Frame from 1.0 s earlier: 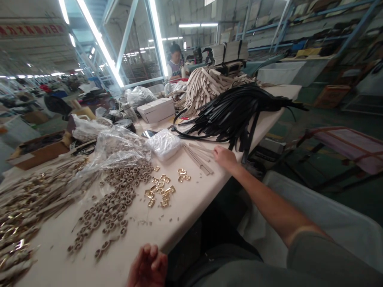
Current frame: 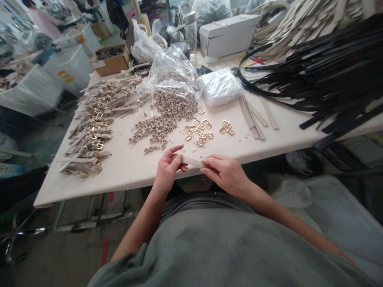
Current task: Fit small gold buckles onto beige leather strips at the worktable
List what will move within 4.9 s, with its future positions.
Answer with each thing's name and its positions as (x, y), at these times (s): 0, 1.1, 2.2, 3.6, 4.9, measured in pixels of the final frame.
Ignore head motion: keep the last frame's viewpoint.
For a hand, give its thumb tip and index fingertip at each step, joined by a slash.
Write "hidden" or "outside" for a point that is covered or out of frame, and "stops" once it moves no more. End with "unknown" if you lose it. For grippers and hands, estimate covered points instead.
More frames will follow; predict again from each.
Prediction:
beige leather strip: (194, 163) (196, 164) (193, 164) (222, 148) (209, 167)
small beige leather loop: hidden hidden hidden (170, 128) (204, 163)
left hand: (182, 154)/(182, 146) (197, 164)/(198, 164) (185, 161)/(185, 167) (171, 129)/(172, 131) (205, 168)/(201, 166)
right hand: (202, 169)/(200, 168) (200, 163)/(203, 169) (200, 168)/(200, 164) (220, 147)/(222, 152) (207, 169)/(204, 162)

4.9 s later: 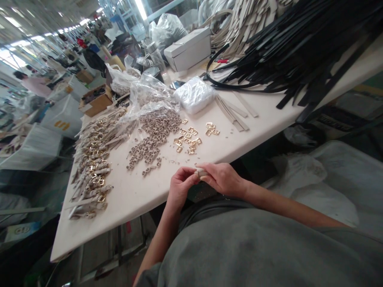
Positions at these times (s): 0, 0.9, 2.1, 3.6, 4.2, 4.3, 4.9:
beige leather strip: (203, 172) (198, 171) (203, 155) (202, 154) (202, 165) (205, 169) (213, 162)
small gold buckle: hidden hidden (178, 149) (181, 144) (185, 149) (186, 151) (191, 152)
left hand: (199, 175)/(195, 174) (193, 170)/(193, 172) (179, 150)/(179, 151) (182, 147)/(181, 142) (182, 152)/(184, 144) (183, 153)/(185, 147) (190, 157)/(188, 148)
right hand: (201, 175)/(197, 169) (204, 171)/(207, 176) (203, 155)/(207, 161) (202, 154)/(202, 158) (199, 163)/(200, 167) (198, 164)/(200, 170) (204, 148)/(204, 154)

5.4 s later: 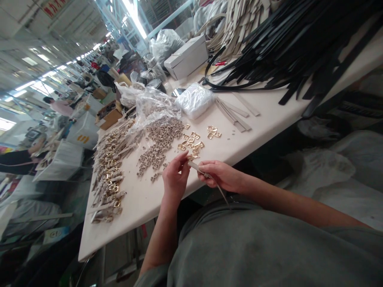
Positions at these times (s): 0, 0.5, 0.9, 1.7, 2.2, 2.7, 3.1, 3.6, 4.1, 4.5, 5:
beige leather strip: (209, 176) (211, 171) (211, 173) (208, 178) (201, 171) (203, 172) (199, 175) (199, 175) (199, 175) (195, 174) (195, 173)
small gold buckle: (190, 160) (192, 159) (183, 163) (190, 165) (194, 169) (196, 171) (194, 175) (194, 172) (196, 173) (192, 173) (196, 173)
left hand: (187, 163)/(187, 152) (189, 161)/(189, 161) (184, 164)/(182, 162) (186, 168)/(186, 165) (191, 169)/(187, 163) (196, 173)/(194, 168) (192, 178)/(189, 174) (193, 171)/(190, 171) (193, 175)/(193, 173) (190, 172)/(188, 172) (188, 172)/(188, 171)
right hand: (197, 169)/(199, 174) (201, 162)/(202, 166) (201, 165)/(204, 171) (200, 170)/(200, 174) (195, 172)/(197, 176) (198, 171)/(199, 176) (196, 174)/(199, 179) (193, 178)/(199, 183) (195, 177)/(202, 183) (199, 175)/(207, 181) (196, 174)/(202, 178)

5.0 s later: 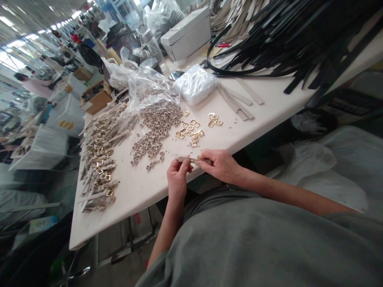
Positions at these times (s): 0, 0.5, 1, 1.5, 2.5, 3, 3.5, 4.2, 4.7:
beige leather strip: (196, 161) (197, 163) (195, 162) (194, 166) (196, 171) (190, 146) (191, 137) (186, 131) (183, 135)
small gold buckle: (197, 161) (199, 161) (198, 159) (195, 167) (198, 168) (189, 158) (195, 149) (197, 148) (196, 152)
small beige leather loop: hidden hidden hidden hidden hidden hidden hidden (162, 153) (183, 148)
left hand: (189, 160)/(188, 159) (191, 166)/(191, 163) (198, 174)/(193, 161) (195, 166)/(191, 167) (197, 169)/(195, 168) (189, 153)/(187, 153) (197, 150)/(197, 153) (162, 154)/(163, 155) (181, 148)/(180, 151)
right hand: (197, 162)/(202, 166) (199, 163)/(207, 166) (199, 162)/(205, 165) (198, 169)/(199, 171) (201, 167)/(207, 169) (193, 153)/(196, 151) (191, 147)/(188, 152) (191, 146)/(192, 149) (189, 151)/(193, 156)

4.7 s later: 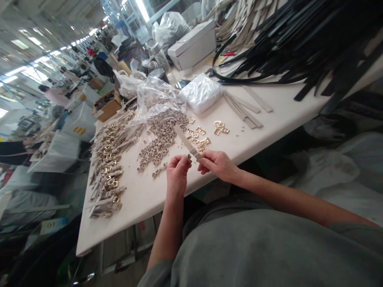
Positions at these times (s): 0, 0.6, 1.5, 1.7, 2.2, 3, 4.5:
beige leather strip: (189, 144) (193, 152) (189, 150) (186, 156) (184, 161) (185, 172) (194, 164)
small gold buckle: (202, 162) (204, 165) (205, 161) (207, 163) (209, 163) (211, 171) (212, 171)
small beige leather loop: (189, 157) (198, 161) (199, 161) (193, 160) (198, 163) (202, 174) (205, 168)
left hand: (187, 157)/(186, 160) (200, 165)/(195, 161) (198, 163)/(196, 161) (190, 159)/(190, 158) (197, 162)/(196, 160) (200, 170)/(203, 171) (206, 174)/(204, 165)
right hand: (195, 161)/(199, 165) (201, 166)/(207, 171) (200, 163)/(202, 167) (201, 165)/(205, 170) (202, 164)/(208, 170) (206, 175)/(209, 178) (203, 165)/(210, 173)

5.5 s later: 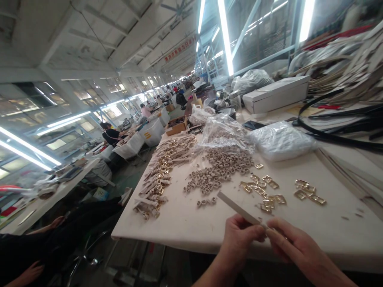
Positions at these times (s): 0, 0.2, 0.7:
beige leather strip: (241, 211) (227, 204) hidden
small gold buckle: (266, 230) (252, 221) hidden
small beige leather loop: (261, 226) (246, 218) hidden
left hand: (268, 228)/(265, 226) (236, 210)/(233, 211) (179, 153)/(180, 154)
right hand: (266, 228)/(267, 238) (277, 220)/(275, 213) (284, 215)/(280, 216)

